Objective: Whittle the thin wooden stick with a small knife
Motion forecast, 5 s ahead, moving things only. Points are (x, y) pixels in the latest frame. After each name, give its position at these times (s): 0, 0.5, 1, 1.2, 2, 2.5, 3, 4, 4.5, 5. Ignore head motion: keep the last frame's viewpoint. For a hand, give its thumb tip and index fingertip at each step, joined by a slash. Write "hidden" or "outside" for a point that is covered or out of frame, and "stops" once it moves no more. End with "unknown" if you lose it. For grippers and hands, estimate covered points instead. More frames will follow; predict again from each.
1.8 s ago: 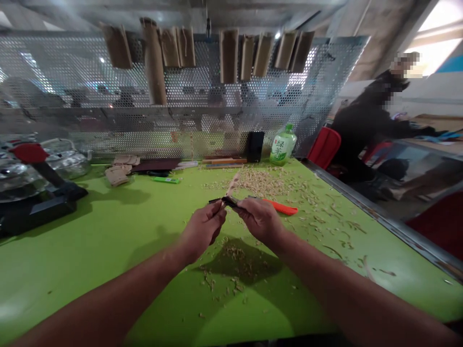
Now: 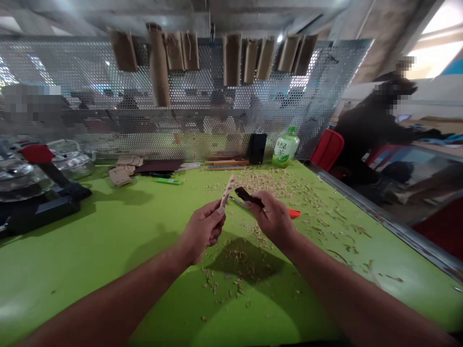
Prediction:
thin carved wooden stick: (227, 193) (230, 208) (233, 214) (228, 197) (234, 212) (223, 193) (235, 216) (234, 215) (232, 209) (226, 195)
dark folded sandpaper strip: (246, 197) (240, 202) (235, 201) (242, 202) (239, 202) (248, 195) (236, 202) (235, 202) (239, 201) (242, 198)
left hand: (227, 209)/(229, 210) (233, 214)/(234, 220) (235, 217)/(237, 220) (229, 213)/(233, 215) (236, 219)/(239, 218) (221, 209)/(226, 204) (239, 221)/(240, 225) (234, 217)/(237, 219) (235, 216)/(238, 217) (224, 209)/(229, 208)
right hand: (248, 202)/(249, 206) (247, 207)/(250, 216) (245, 208)/(248, 217) (248, 208)/(251, 217) (246, 208)/(250, 218) (253, 203)/(258, 212) (244, 209)/(249, 218) (246, 209)/(250, 217) (244, 207)/(249, 215) (249, 204)/(254, 211)

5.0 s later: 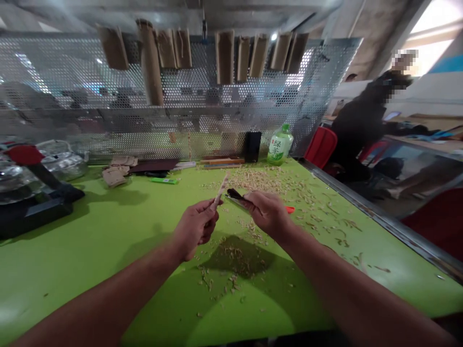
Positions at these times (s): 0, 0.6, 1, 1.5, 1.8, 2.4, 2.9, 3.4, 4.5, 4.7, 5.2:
thin carved wooden stick: (220, 193) (215, 189) (230, 209) (226, 195) (223, 203) (225, 204) (226, 205) (227, 202) (230, 198) stops
dark folded sandpaper strip: (237, 196) (238, 193) (230, 198) (228, 206) (235, 199) (232, 197) (232, 199) (236, 193) (226, 208) (226, 206) (228, 204)
left hand: (219, 206)/(224, 205) (214, 203)/(218, 201) (232, 216)/(232, 223) (227, 212)/(220, 222) (227, 213)/(228, 215) (230, 211)/(228, 215) (231, 214)/(228, 217) (229, 214)/(229, 216) (227, 218)/(228, 215) stops
right hand: (243, 201)/(248, 208) (243, 200)/(249, 207) (237, 204)/(241, 210) (232, 210)/(238, 217) (238, 203)/(236, 201) (234, 204)/(236, 209) (234, 205)/(240, 213) (235, 202)/(240, 210) (231, 208)/(235, 214) stops

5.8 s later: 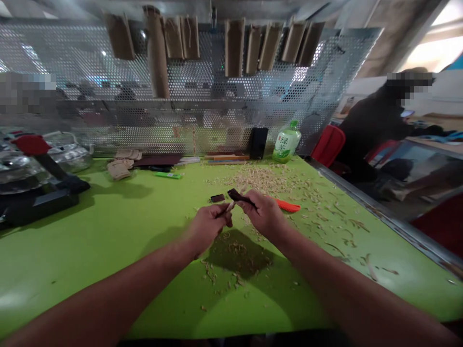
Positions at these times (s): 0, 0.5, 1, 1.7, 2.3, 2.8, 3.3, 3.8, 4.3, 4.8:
thin carved wooden stick: (231, 205) (221, 188) (227, 198) (230, 204) (235, 198) (226, 187) (223, 185) (228, 204) (226, 202) (226, 188)
left hand: (234, 213)/(234, 221) (222, 201)/(223, 205) (226, 207)/(225, 216) (229, 212)/(227, 224) (229, 213)/(228, 223) (223, 205)/(223, 213) (223, 202)/(223, 208) (229, 209)/(229, 220) (229, 211)/(228, 221) (225, 204)/(224, 213)

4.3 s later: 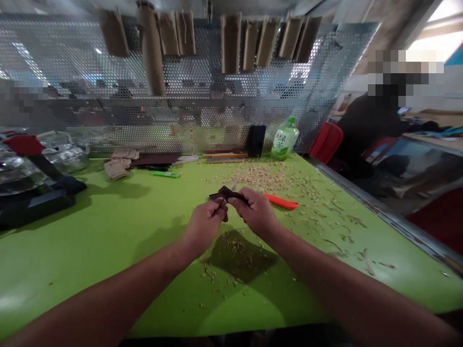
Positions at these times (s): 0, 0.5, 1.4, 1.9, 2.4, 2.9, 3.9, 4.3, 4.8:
thin carved wooden stick: (225, 200) (225, 186) (241, 189) (221, 181) (231, 187) (238, 191) (222, 182) (229, 190) (231, 189)
dark folded sandpaper strip: (231, 195) (239, 194) (231, 193) (237, 196) (235, 198) (230, 198) (241, 194) (232, 198) (233, 198)
left hand: (228, 209)/(227, 219) (224, 202)/(223, 211) (228, 209)/(227, 220) (220, 200)/(220, 207) (228, 207)/(227, 213) (233, 212)/(230, 222) (223, 201)/(224, 202) (229, 207)/(229, 218) (226, 208)/(226, 215)
right hand: (231, 200)/(240, 208) (238, 198)/(247, 206) (232, 198)/(239, 205) (238, 199)/(247, 205) (234, 202)/(244, 208) (231, 203)/(240, 210) (238, 199)/(250, 208) (231, 202)/(242, 210) (232, 202)/(246, 211)

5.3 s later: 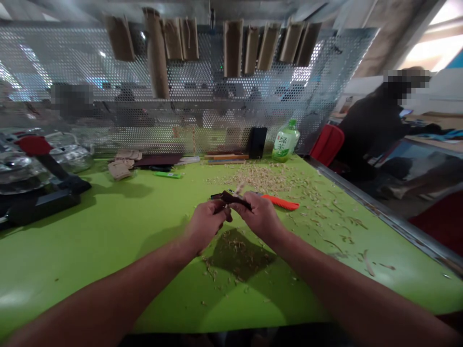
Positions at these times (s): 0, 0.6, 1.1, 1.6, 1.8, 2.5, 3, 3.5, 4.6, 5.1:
thin carved wooden stick: (238, 191) (235, 190) (224, 183) (237, 190) (221, 184) (240, 188) (227, 183) (236, 184) (224, 179) (236, 184)
dark folded sandpaper strip: (233, 199) (232, 198) (240, 195) (234, 200) (241, 192) (232, 195) (238, 197) (234, 198) (239, 194) (231, 196)
left hand: (229, 209)/(229, 216) (230, 208)/(229, 215) (223, 200)/(224, 194) (231, 208)/(231, 208) (224, 199)/(227, 196) (236, 209)/(231, 215) (226, 200)/(229, 195) (231, 205)/(230, 206) (223, 198)/(224, 193) (231, 207)/(228, 213)
right hand: (233, 203)/(243, 210) (231, 202)/(242, 210) (240, 199)/(251, 207) (234, 204)/(243, 211) (241, 198)/(252, 207) (234, 203)/(237, 208) (240, 202)/(250, 210) (237, 204)/(247, 211) (239, 200)/(251, 208) (232, 202)/(240, 211)

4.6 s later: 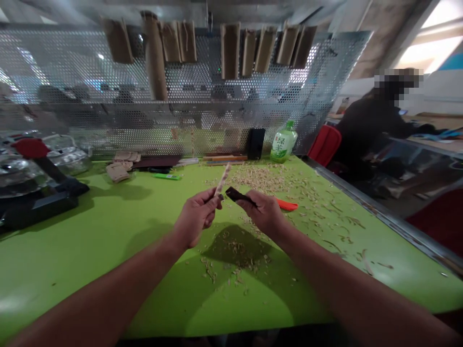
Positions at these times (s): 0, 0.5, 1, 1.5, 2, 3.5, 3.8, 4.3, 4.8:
thin carved wooden stick: (222, 181) (234, 185) (222, 180) (218, 177) (219, 183) (224, 207) (228, 207) (229, 196) (233, 189)
dark folded sandpaper strip: (237, 196) (229, 198) (245, 189) (253, 184) (238, 184) (238, 183) (241, 184) (240, 183) (230, 195)
left hand: (221, 199)/(223, 195) (229, 209)/(227, 215) (220, 199)/(221, 190) (220, 198)/(221, 190) (224, 200)/(216, 192) (228, 215)/(233, 193) (231, 214)/(236, 198) (228, 209)/(228, 212) (226, 210)/(225, 211)
right hand: (238, 201)/(249, 210) (231, 204)/(239, 212) (244, 196)/(254, 206) (254, 187)/(254, 192) (241, 191)/(239, 192) (238, 187)/(243, 195) (241, 188)/(244, 195) (238, 191)/(246, 200) (233, 197)/(242, 204)

